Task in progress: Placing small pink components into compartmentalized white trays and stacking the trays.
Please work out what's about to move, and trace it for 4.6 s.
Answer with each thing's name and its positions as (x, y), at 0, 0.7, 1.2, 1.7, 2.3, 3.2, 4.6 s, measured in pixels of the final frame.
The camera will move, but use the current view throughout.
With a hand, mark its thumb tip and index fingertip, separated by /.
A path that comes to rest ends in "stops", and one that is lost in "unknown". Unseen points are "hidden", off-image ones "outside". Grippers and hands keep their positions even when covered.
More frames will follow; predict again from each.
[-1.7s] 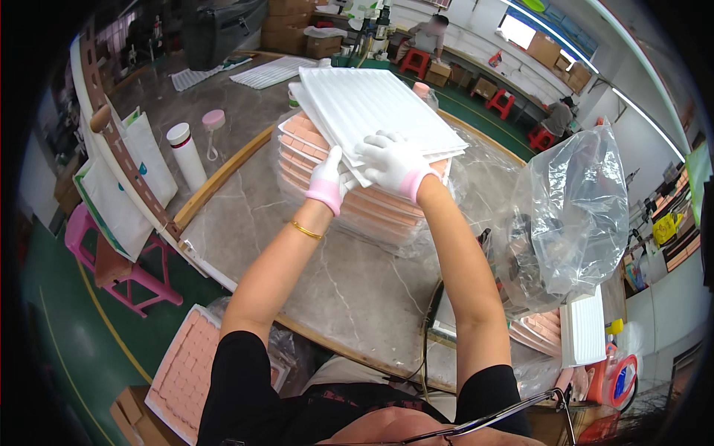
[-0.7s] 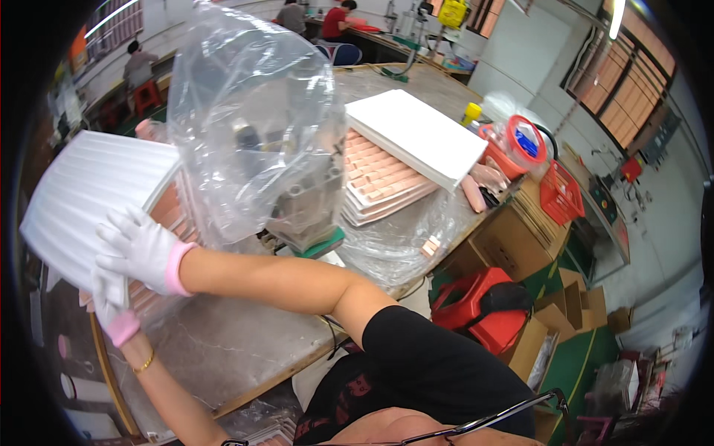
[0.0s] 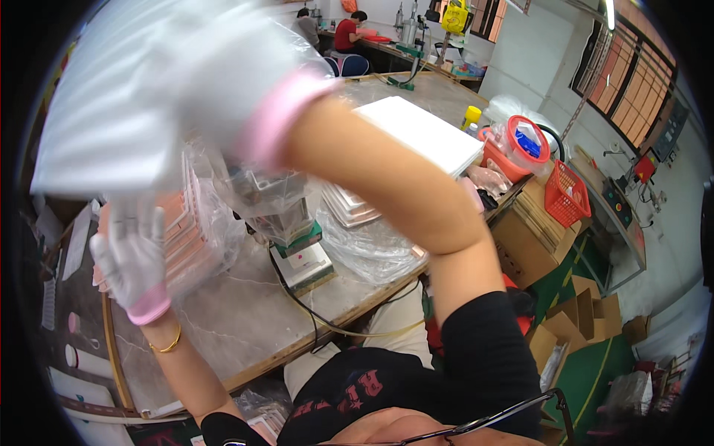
bunch of empty white ribbed trays: (123, 100) (408, 132) (373, 159) stops
pair of white trays filled with pink components: (167, 223) (167, 223) (126, 240) (121, 228) (127, 229) (124, 223) (126, 222)
left hand: (92, 250)/(111, 199) (187, 273)/(195, 260) (126, 281)/(135, 284) (114, 262)/(134, 270) (98, 265)/(125, 267) (95, 247)/(103, 252) (96, 254)/(102, 253)
right hand: (199, 87)/(186, 79) (451, 162)/(444, 151) (269, 309)/(240, 293) (180, 152)/(188, 150) (186, 160)/(189, 174) (177, 149)/(181, 166) (163, 159)/(165, 158)

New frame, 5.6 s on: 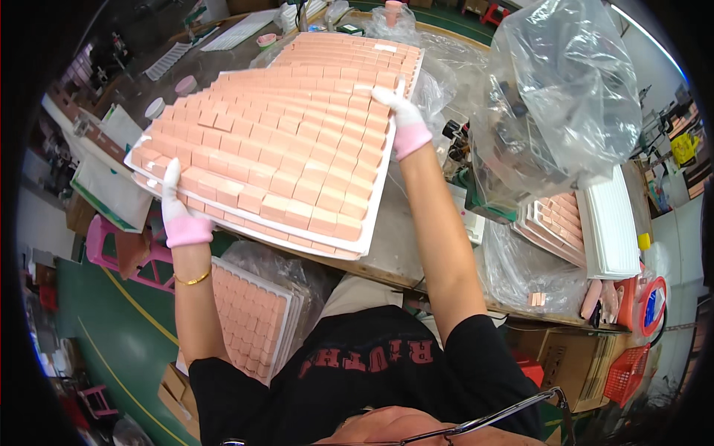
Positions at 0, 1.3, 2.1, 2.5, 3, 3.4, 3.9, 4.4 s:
pair of white trays filled with pink components: (268, 151) (320, 188) (342, 182) (349, 183) stops
small pink casing: hidden hidden hidden hidden (380, 240) (387, 231) (453, 255) (450, 246)
small pink insert: hidden hidden (533, 298) (525, 288) (513, 273) (501, 260) (465, 254) (463, 246)
left hand: (177, 163)/(186, 153) (263, 196)/(266, 191) (256, 192)/(252, 205) (228, 198)/(207, 201) (374, 245)/(382, 233) (386, 245)/(398, 222) (446, 245)/(460, 252) (436, 243)/(448, 245)
right hand: (376, 94)/(379, 77) (397, 145)/(396, 142) (404, 153)/(409, 155) (526, 277)/(542, 264) (526, 274)/(530, 272) (504, 262)/(502, 250) (465, 266)/(475, 252) (457, 258)/(462, 240)

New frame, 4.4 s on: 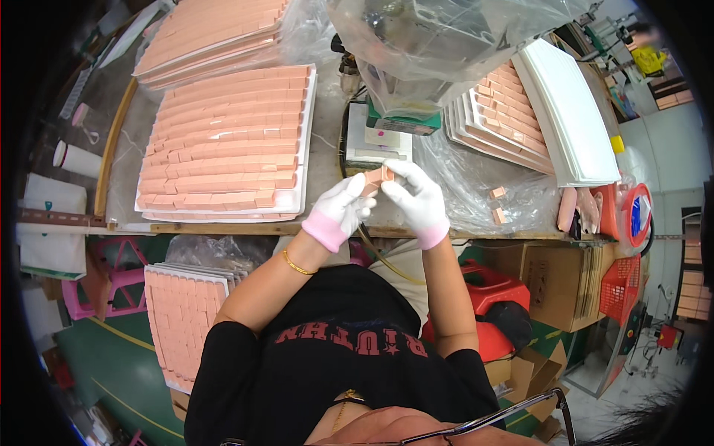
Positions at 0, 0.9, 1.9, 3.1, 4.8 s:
small pink casing: hidden (280, 183) (389, 172) hidden hidden
small pink insert: (498, 193) (498, 193) (403, 161) hidden hidden
small pink casing: hidden hidden (283, 162) (295, 151) hidden
left hand: (355, 176)/(374, 176) (275, 191)/(283, 172) (385, 186)/(386, 150) (295, 163)/(293, 146) (291, 144)/(297, 128)
right hand: (385, 188)/(387, 165) (432, 154)/(443, 141) (408, 171)/(409, 148) (475, 185)/(488, 176) (348, 147)/(340, 129)

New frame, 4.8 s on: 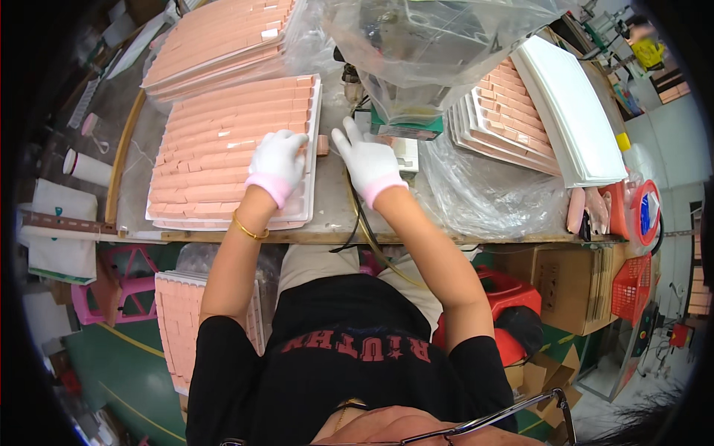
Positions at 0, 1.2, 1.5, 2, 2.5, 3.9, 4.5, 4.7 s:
small pink casing: (301, 148) (337, 165) (369, 180) (396, 171) (410, 163) hidden hidden hidden
bunch of assembled pink components: hidden hidden hidden (386, 143) (386, 143) (383, 136) (370, 177) (284, 225)
left hand: (296, 154)/(302, 139) (333, 166)/(338, 142) (356, 175)/(367, 163) (372, 169)/(383, 164) (392, 165)/(389, 156) (372, 142)/(357, 113) (385, 194)/(370, 166) (307, 229)/(298, 207)
right hand: (353, 157)/(345, 139) (416, 144)/(426, 142) (498, 134)/(505, 122) (405, 181)/(409, 162) (407, 173)/(415, 160) (383, 152)/(389, 135) (392, 186)/(395, 170) (338, 204)/(333, 184)

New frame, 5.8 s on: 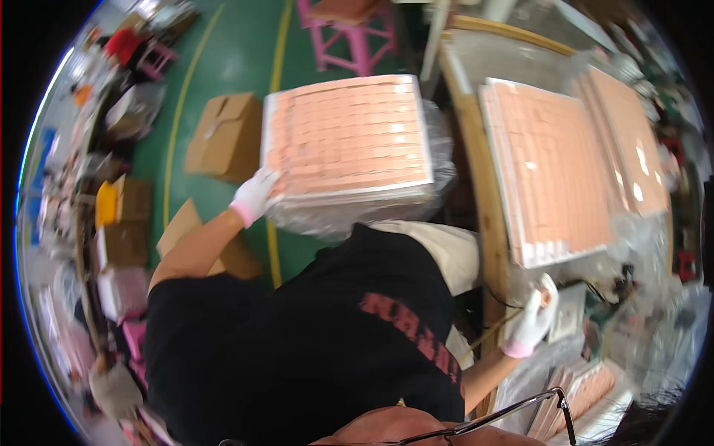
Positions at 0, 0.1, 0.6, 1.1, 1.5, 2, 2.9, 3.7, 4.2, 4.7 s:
bunch of empty white ribbed trays: (608, 410) (608, 410) (608, 410) (608, 410) outside outside outside stops
bunch of assembled pink components: hidden hidden (501, 268) (495, 324) (497, 332) (499, 352) hidden hidden hidden hidden
left hand: (278, 196)/(277, 175) (273, 194)/(271, 177) (488, 272)/(498, 267) (486, 322)/(502, 317) (489, 325)/(503, 326) (500, 351)/(504, 353) (543, 432)/(550, 429) (538, 434)/(540, 437) (541, 435)/(542, 436) (546, 439)/(546, 438)
right hand: (532, 291)/(541, 278) (520, 287)/(530, 277) (495, 277)/(517, 259) (527, 433)/outside (549, 445)/outside outside outside stops

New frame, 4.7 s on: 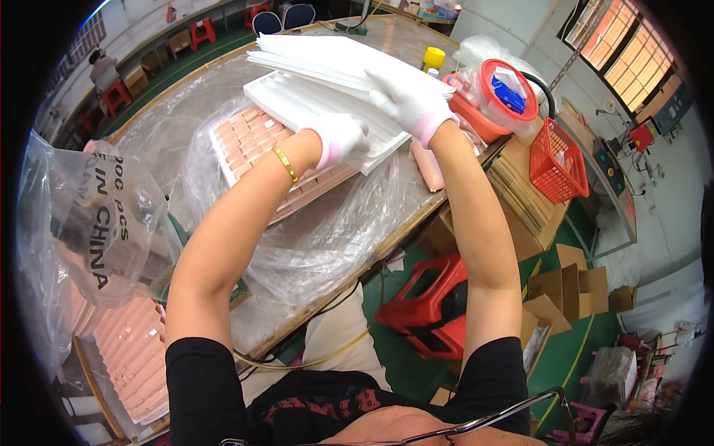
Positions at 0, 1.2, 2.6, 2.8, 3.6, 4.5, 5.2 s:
bunch of empty white ribbed trays: (348, 62) (334, 31) (309, 125) stops
single empty white ribbed tray: (318, 114) (265, 205) hidden hidden outside outside outside
left hand: (356, 151)/(357, 149) (307, 319)/(314, 301) outside outside outside outside outside
right hand: (373, 93)/(370, 70) (356, 82)/(341, 62) unknown

